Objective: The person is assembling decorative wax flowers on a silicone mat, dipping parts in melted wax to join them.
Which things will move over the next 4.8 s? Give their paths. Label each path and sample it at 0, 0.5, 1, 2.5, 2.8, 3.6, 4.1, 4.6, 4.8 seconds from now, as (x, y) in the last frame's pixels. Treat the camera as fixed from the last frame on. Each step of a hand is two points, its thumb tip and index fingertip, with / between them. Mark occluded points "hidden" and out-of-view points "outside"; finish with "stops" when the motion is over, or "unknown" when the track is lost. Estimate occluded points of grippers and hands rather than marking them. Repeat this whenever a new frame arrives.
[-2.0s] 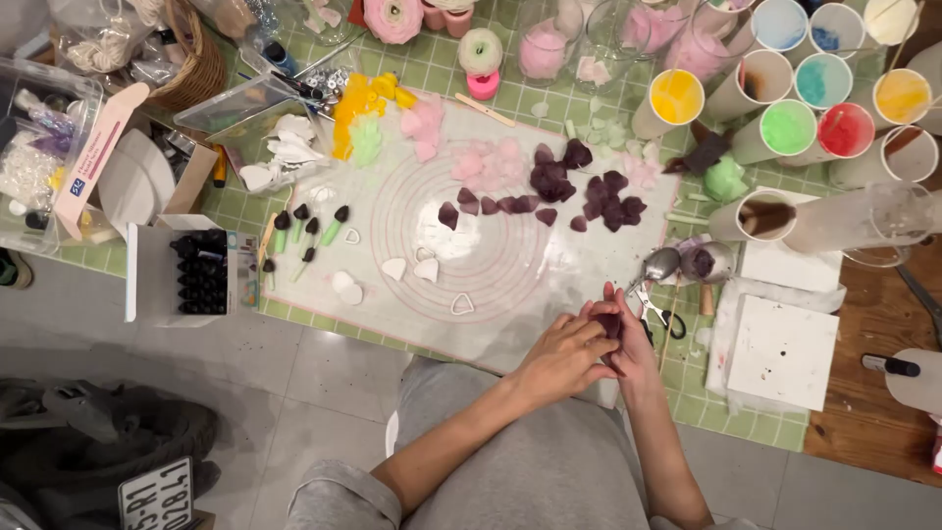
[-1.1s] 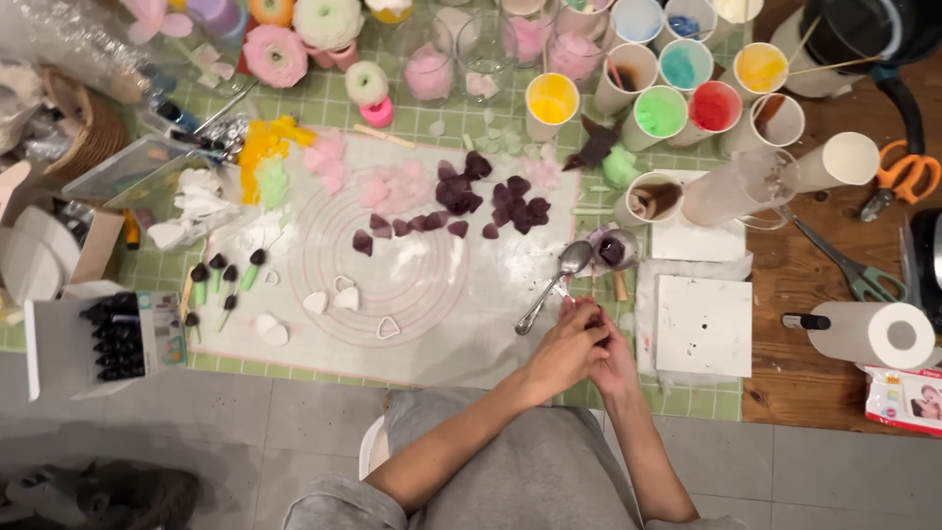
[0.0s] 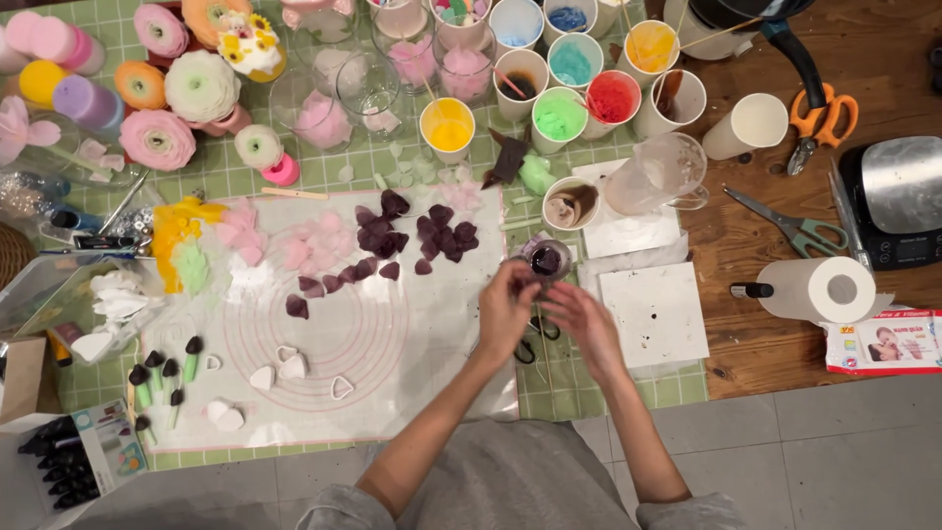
dark purple wax scraps: (523, 283) (541, 257) hidden hidden hidden hidden hidden hidden hidden
left hand: (535, 286)/(530, 277) (532, 254)/(540, 236) (529, 275)/(545, 261) (531, 270)/(545, 263) (534, 274)/(544, 266) (544, 256)/(546, 245) (535, 280)/(543, 267) (539, 281)/(539, 275) (539, 283)/(539, 277)
right hand: (581, 290)/(557, 283) (554, 298)/(559, 289) (554, 291)/(554, 296) (559, 282)/(557, 290) (557, 285)/(558, 296) (554, 293)/(554, 294) stops

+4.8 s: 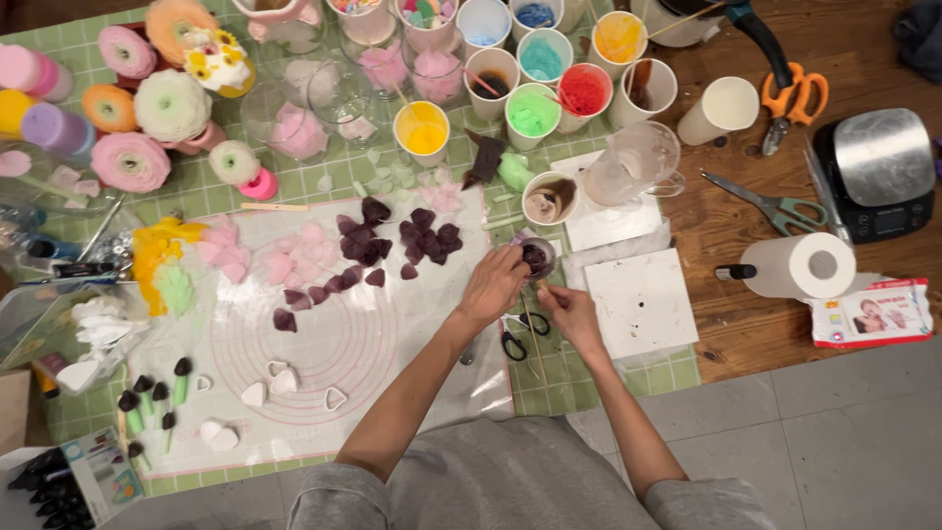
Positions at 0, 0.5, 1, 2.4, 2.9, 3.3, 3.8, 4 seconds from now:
white paper roll: (799, 266) (813, 263) (921, 309) (786, 330) (783, 338) stops
left hand: (523, 281)/(522, 275) (519, 270)/(522, 258) (618, 311)/(620, 275) (501, 227)/(500, 218) (535, 252)/(538, 251) (526, 252)/(528, 249) (515, 258)/(520, 257) (516, 261)/(521, 254)
right hand: (541, 293)/(540, 290) (864, 242)/(898, 217) (925, 319)/(897, 294) (836, 338)/(866, 344) (545, 293)/(544, 295) stops

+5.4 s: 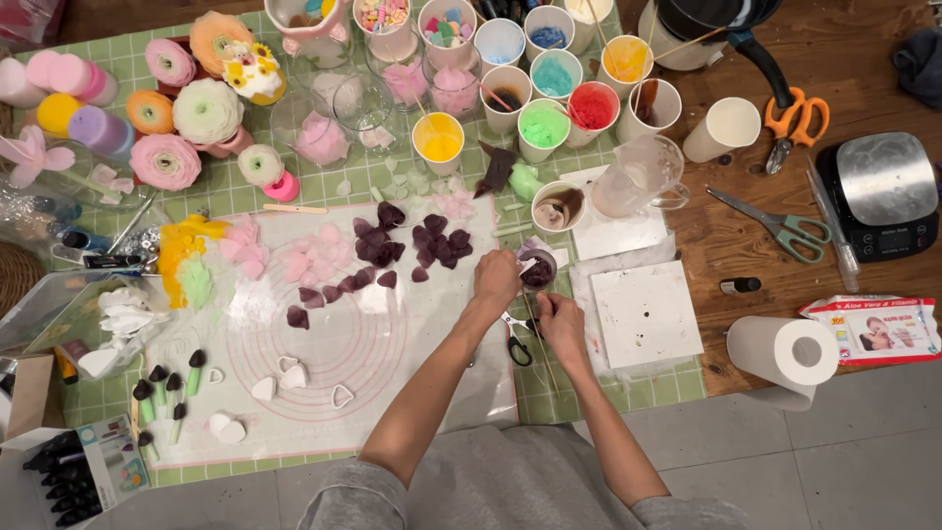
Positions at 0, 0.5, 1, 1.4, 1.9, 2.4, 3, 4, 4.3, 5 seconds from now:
small piece of white tissue: (525, 265) (516, 284) (517, 288) (519, 288) (517, 296) (529, 292) (523, 297) (498, 295) (514, 294) (526, 305)
left hand: (520, 270)/(511, 269) (510, 269)/(507, 276) (517, 279)/(515, 291) (514, 278)/(508, 285) (506, 286)/(512, 293) (525, 281)/(523, 295) (521, 285)/(520, 296) (487, 282)/(492, 289) (504, 285)/(498, 285) (533, 294)/(522, 298)
right hand: (540, 293)/(540, 309) (537, 291)/(537, 309) (535, 294)/(535, 299) (535, 298)/(533, 303) (535, 295)/(530, 312) (535, 302)/(530, 300) (531, 300)/(530, 301) (532, 297)/(524, 309) (530, 296)/(522, 303) (531, 309)/(526, 300)

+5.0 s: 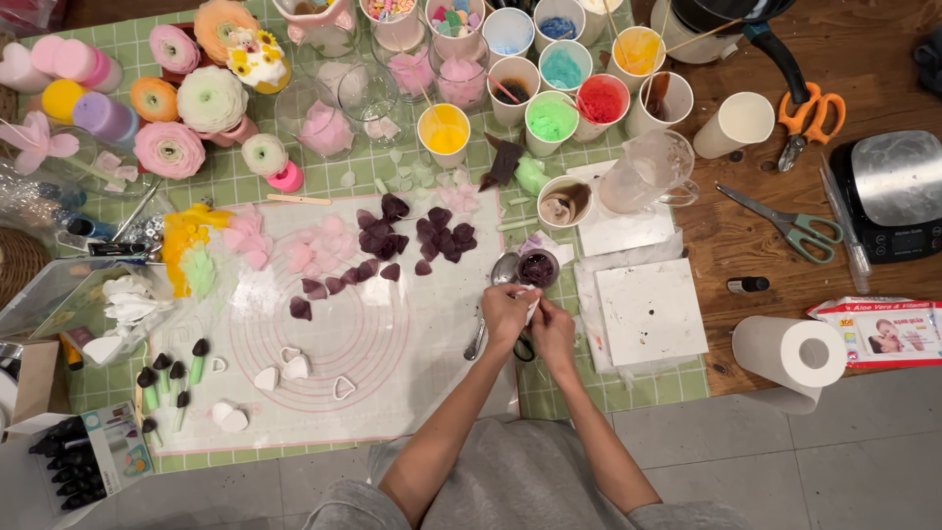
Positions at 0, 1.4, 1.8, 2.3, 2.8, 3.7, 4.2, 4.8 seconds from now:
small piece of white tissue: (530, 300) hidden hidden (516, 250) (526, 276) (547, 288) (492, 264) (524, 269)
left hand: (536, 290)/(526, 293) (544, 282)/(548, 277) (540, 280)/(541, 277) (512, 255)/(514, 242) (517, 282)/(527, 269) (543, 281)/(548, 274) (489, 264)/(493, 253) (522, 269)/(521, 263)

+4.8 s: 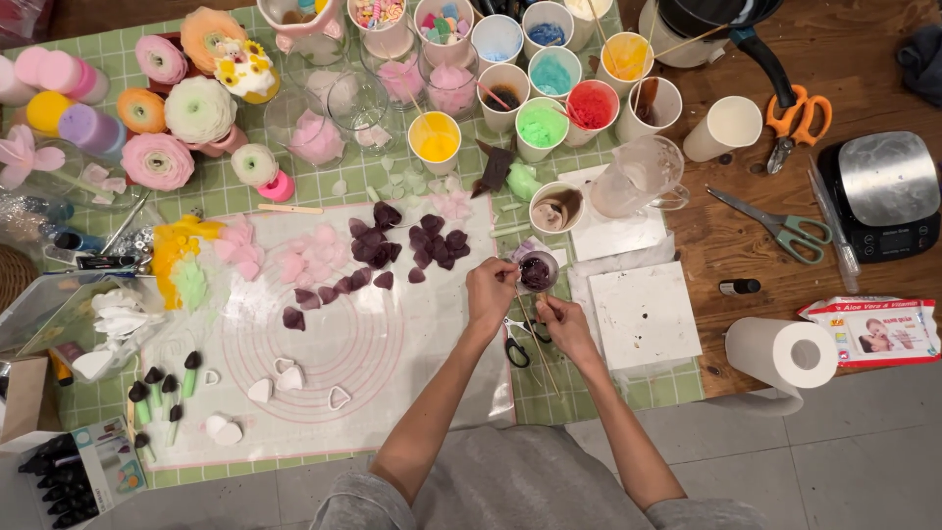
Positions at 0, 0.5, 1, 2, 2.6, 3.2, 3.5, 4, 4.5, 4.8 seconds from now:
small metal wax ladle with wooden handle: (537, 271) (541, 271) (542, 274) (533, 274) (540, 272) (541, 270) (584, 278) (580, 262) (558, 262) (560, 260)
small piece of white tissue: (518, 271) (526, 262) (521, 258) (510, 250) (537, 251) (525, 236) (520, 248) (544, 260) hidden hidden
left hand: (516, 271)/(515, 265) (517, 257)/(524, 251) (529, 254)/(540, 250) (513, 256)/(513, 250) (540, 255)/(543, 246) (526, 237)/(522, 229) (514, 249)/(517, 242) (548, 257)/(544, 251) (545, 248)/(556, 236) (551, 249)/(559, 238)
right hand: (539, 303)/(534, 307) (540, 305)/(536, 312) (540, 305)/(541, 315) (541, 303)/(540, 311) (539, 304)/(537, 308) (549, 302)/(545, 305) (587, 314)/(572, 309) (582, 302)/(576, 291) (561, 300)/(559, 285) (561, 299)/(556, 288)

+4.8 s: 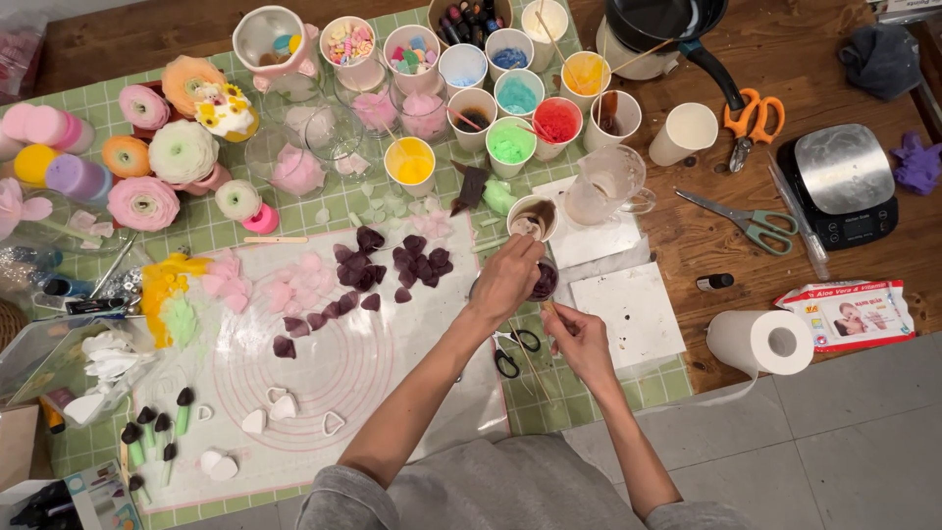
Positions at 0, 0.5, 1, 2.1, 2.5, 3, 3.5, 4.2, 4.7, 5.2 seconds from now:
small metal wax ladle with wooden handle: (542, 280) (573, 252) (602, 222) outside outside outside (677, 12) outside outside hidden
black saucepan: (661, 16) (661, 16) (661, 16) outside outside outside outside outside (713, 175) (614, 229)
small piece of white tissue: hidden hidden (592, 291) hidden hidden hidden hidden hidden (356, 319) hidden
left hand: (531, 269)/(537, 258) (495, 271)/(498, 263) (587, 305)/(587, 302) (589, 2)/(597, 27) outside/(620, 14) (670, 18)/(651, 44) (661, 40)/(631, 67) (573, 85)/(582, 83) (342, 305)/(356, 292) (232, 452)/(231, 424)
right hand: (546, 316)/(541, 307) (597, 285)/(572, 286) (607, 265)/(586, 255) (674, 77)/(684, 96) (723, 46)/(724, 75) (833, 68)/(839, 91) (833, 86)/(830, 108) (818, 110)/(818, 120) (733, 244)/(735, 244) (677, 277)/(684, 273)

